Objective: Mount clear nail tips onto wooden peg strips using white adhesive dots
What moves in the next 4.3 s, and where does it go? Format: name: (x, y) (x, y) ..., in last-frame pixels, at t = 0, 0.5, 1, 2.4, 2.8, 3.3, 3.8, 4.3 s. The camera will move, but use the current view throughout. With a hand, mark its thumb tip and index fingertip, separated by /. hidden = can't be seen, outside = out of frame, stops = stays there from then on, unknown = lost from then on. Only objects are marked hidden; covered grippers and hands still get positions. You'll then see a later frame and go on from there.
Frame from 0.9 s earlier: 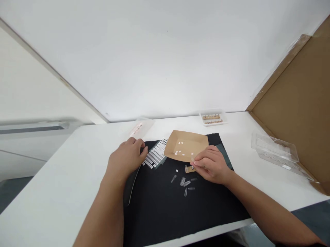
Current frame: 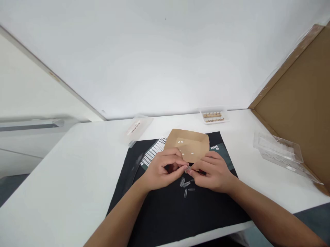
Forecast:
left hand: (187, 166)/(188, 168) (192, 170)/(190, 171) (193, 169)/(186, 163) (185, 165)/(184, 166) (185, 165)/(183, 166) (185, 167)/(186, 168) (187, 169)/(189, 170) (191, 171)/(193, 172)
right hand: (192, 168)/(199, 179) (188, 172)/(197, 174) (187, 173)/(191, 167) (192, 175)/(195, 165) (191, 173)/(194, 163) (191, 172)/(193, 163) (191, 172)/(194, 163) (192, 169)/(196, 165)

